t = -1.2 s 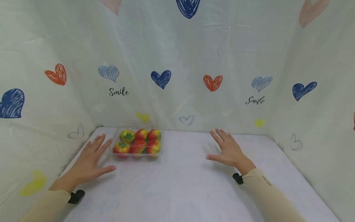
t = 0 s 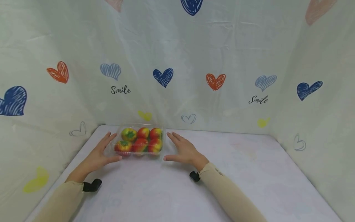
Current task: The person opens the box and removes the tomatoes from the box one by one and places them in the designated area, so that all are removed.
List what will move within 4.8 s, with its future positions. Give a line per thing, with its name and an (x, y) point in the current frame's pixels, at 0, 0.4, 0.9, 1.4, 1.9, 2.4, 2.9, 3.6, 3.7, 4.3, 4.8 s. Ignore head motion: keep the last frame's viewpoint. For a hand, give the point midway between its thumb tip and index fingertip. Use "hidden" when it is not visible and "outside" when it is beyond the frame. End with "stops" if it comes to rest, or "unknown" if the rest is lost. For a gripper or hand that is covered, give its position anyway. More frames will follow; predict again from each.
clear plastic box of tomatoes: (139, 141) (139, 141) (140, 141) (140, 140) (142, 141) (146, 142) (151, 142) (159, 143) (161, 143) (168, 143) (173, 143)
left hand: (115, 146) (114, 145) (115, 146) (115, 146) (117, 147) (121, 147) (125, 148) (133, 149) (135, 149) (143, 149) (149, 150)
right hand: (163, 146) (156, 145) stops

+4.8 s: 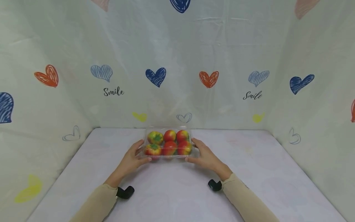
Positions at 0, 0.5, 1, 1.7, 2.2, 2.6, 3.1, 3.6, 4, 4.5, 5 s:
clear plastic box of tomatoes: (169, 143) (173, 143) (177, 144) stops
left hand: (145, 151) (149, 151) (153, 152) stops
right hand: (187, 149) (192, 150) (196, 150) unknown

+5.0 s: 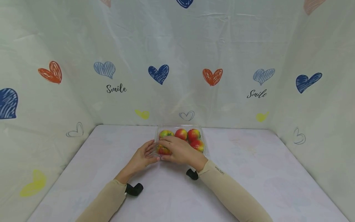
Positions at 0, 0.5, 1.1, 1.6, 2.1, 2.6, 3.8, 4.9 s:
right hand: (157, 152) (157, 151) (158, 152) (157, 151) (156, 150) (156, 150) (156, 149) (165, 150)

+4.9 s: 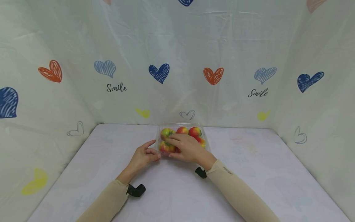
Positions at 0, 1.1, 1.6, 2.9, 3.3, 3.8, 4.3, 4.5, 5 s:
left hand: (155, 149) (155, 150) (156, 149) (177, 147) (188, 149) (195, 152) (199, 152) (200, 152) (202, 151)
right hand: (165, 150) (179, 151) (186, 150) (199, 148) (201, 147) stops

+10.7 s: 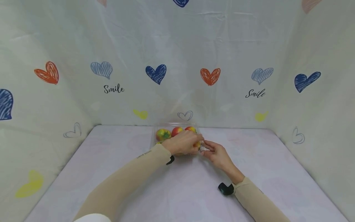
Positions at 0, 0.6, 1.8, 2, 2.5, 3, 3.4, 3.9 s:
left hand: (199, 148) (199, 147) (167, 148) (164, 148) (157, 147) (156, 147) (156, 149) (155, 152)

